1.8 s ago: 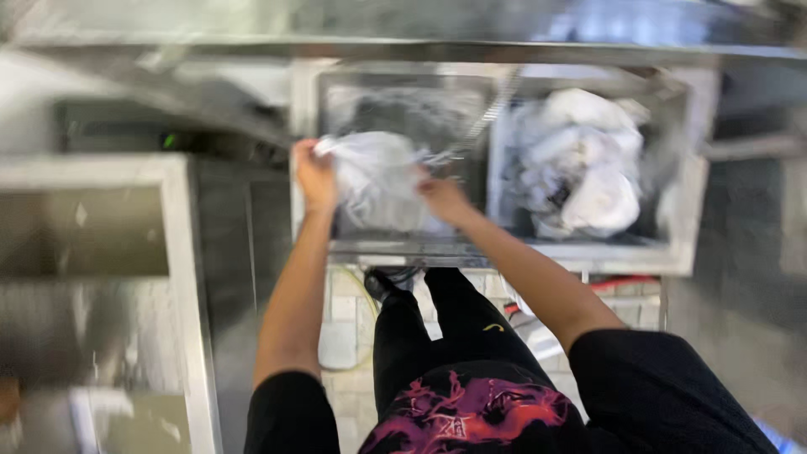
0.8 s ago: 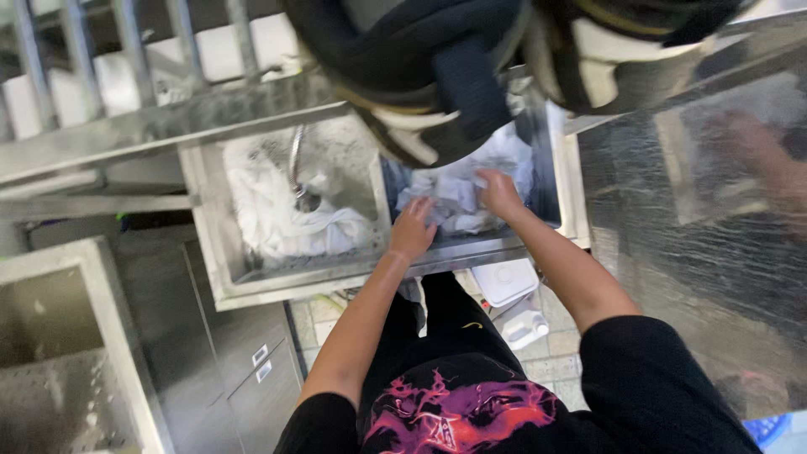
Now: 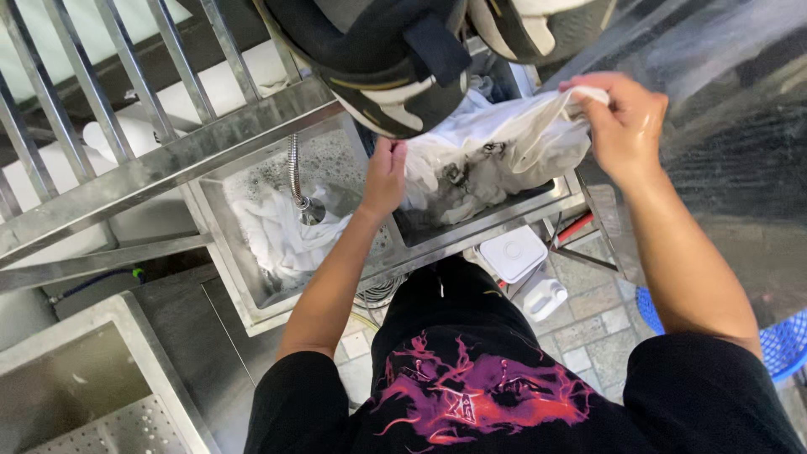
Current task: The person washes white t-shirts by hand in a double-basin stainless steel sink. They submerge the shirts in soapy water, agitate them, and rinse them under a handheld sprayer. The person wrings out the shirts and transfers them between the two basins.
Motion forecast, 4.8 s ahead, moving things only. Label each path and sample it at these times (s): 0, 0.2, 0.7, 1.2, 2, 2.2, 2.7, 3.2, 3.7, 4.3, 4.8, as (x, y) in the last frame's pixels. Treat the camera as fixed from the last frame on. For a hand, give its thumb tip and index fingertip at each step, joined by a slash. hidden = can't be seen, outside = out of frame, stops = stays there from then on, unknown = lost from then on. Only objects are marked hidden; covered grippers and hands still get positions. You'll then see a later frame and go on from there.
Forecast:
white t-shirt with black print: (485, 154) (479, 154) (455, 178) (467, 188) (468, 159) (477, 139) (461, 158) (448, 172) (457, 180) (472, 143) (452, 153)
left hand: (401, 143)/(402, 137) (389, 136)/(391, 138) (443, 202)/(446, 158) (435, 190)/(433, 155) (403, 170)/(399, 160) (388, 152)/(386, 141) (435, 164)/(423, 138) (430, 167)/(396, 154) (431, 182)/(415, 171) (392, 141)/(387, 125) (347, 133)/(355, 136)
right hand: (579, 95)/(573, 86) (583, 89)/(578, 82) (461, 192)/(460, 155) (467, 199)/(457, 173) (506, 124)/(504, 114) (524, 90)/(520, 79) (473, 141)/(464, 126) (466, 197)/(449, 167) (483, 170)/(486, 168) (541, 73)/(542, 76) (519, 107)/(516, 94)

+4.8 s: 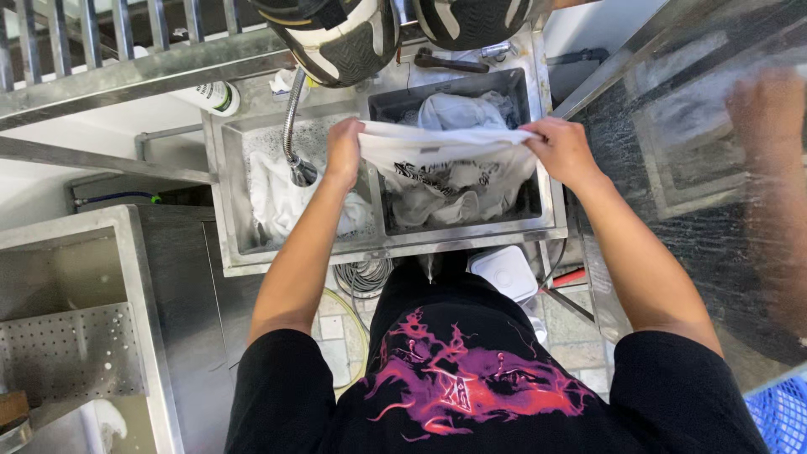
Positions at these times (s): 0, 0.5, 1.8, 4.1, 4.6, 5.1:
white t-shirt with black print: (448, 166) (438, 150) (423, 173) (447, 149) (460, 148) (469, 148)
left hand: (360, 124)/(367, 129) (332, 99)/(350, 101) (292, 114)/(297, 117) (303, 151)/(297, 103) unknown
right hand: (524, 140)/(523, 128) (555, 90)/(553, 84) (537, 75)/(515, 68) unknown

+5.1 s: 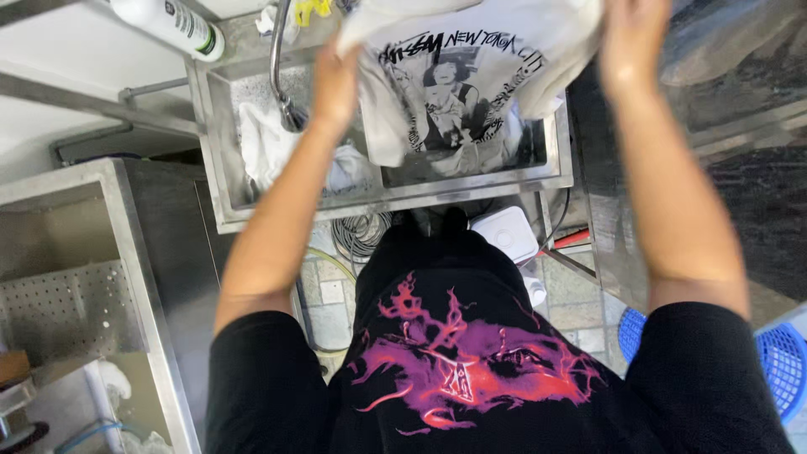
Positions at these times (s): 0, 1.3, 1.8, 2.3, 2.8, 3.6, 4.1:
white t-shirt with black print: (460, 86) (448, 153) (452, 173) (473, 182) (458, 132) (444, 64) (391, 86)
left hand: (356, 53)/(356, 38) (423, 178)/(421, 163) (425, 185)/(431, 161) (423, 154)/(420, 130) (406, 139)/(401, 130) (455, 69)/(431, 26) (390, 62)/(377, 51)
right hand: outside/(620, 5) (463, 154)/(462, 142) (469, 153)/(463, 141) (461, 175)/(453, 165) (501, 106)/(501, 92) (476, 82)/(462, 50) (415, 121)/(430, 86)

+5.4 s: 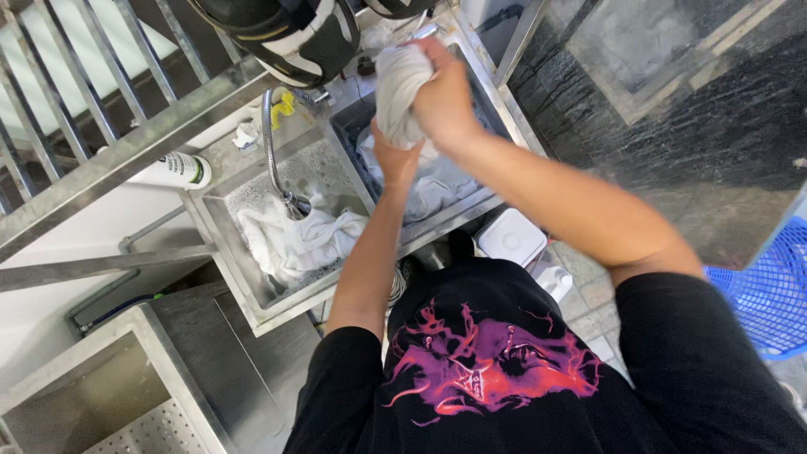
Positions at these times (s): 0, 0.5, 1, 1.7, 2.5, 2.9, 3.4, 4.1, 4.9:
white t-shirt with black print: (403, 96) (404, 120) (383, 132) (403, 140) (406, 128) (394, 147) (393, 153) (394, 146) (299, 158)
left hand: (427, 125)/(384, 98) (375, 101)/(366, 74) (340, 97)/(348, 82) (381, 134)/(400, 101) (375, 132)/(386, 87) (367, 135)/(350, 106) (382, 130)/(363, 121) (366, 128)/(363, 127) (311, 157)/(296, 140)
right hand: (399, 69)/(399, 47) (462, 101)/(437, 100) (423, 103)/(380, 123) (412, 164)/(405, 153) (415, 144)/(394, 123) (434, 164)/(404, 150) (413, 194)/(392, 160) (424, 170)/(411, 139) (419, 129)/(408, 115)

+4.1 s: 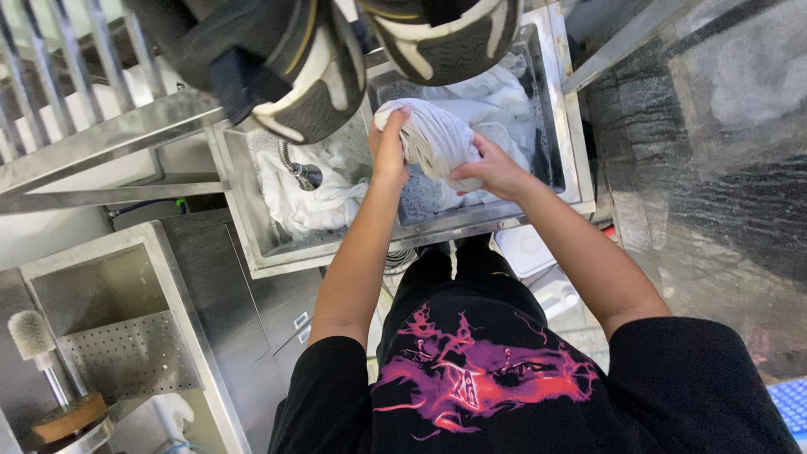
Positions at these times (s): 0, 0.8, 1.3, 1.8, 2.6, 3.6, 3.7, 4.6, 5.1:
white t-shirt with black print: (431, 139) (313, 150) (219, 138) (27, 115) stops
plain white t-shirt: (492, 116) (492, 116) (492, 116) (492, 116) (461, 167) (465, 195) (467, 191) (480, 154) (455, 142)
left hand: (405, 112)/(403, 107) (325, 156)/(316, 126) unknown
right hand: (456, 175)/(453, 132) (458, 141)/(452, 118) (447, 172)/(443, 158) (441, 166)/(439, 125) (483, 117)/(481, 97) (461, 134)/(461, 124) (457, 126)/(456, 116) (489, 109)/(481, 96) (507, 99)/(481, 99)

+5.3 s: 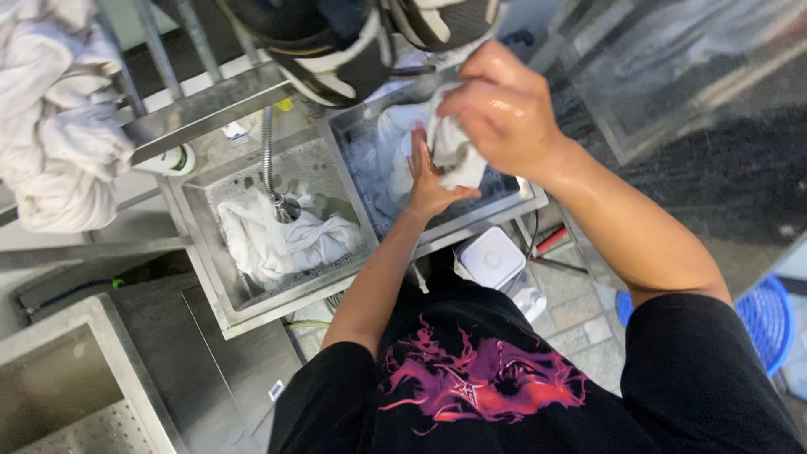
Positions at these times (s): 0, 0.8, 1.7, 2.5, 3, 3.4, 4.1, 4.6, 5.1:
plain white t-shirt: (444, 149) (446, 122) (389, 126) (398, 144) (417, 150) (401, 134) (409, 109) (408, 102) (413, 108)
left hand: (480, 193)/(420, 124) (428, 107)/(445, 74) (394, 136)/(385, 112) (386, 126)/(364, 110) (376, 165)/(407, 126) (379, 156)/(365, 132) (403, 123)/(381, 109) (417, 109)/(387, 114) (402, 124)/(383, 102)
right hand: (458, 104)/(446, 104) (432, 173)/(463, 119) (425, 97)/(413, 71) (390, 179)/(378, 151) (432, 183)/(408, 169) (414, 150)/(403, 113) (449, 84)/(425, 56) (429, 86)/(425, 83) (443, 65)/(421, 61)

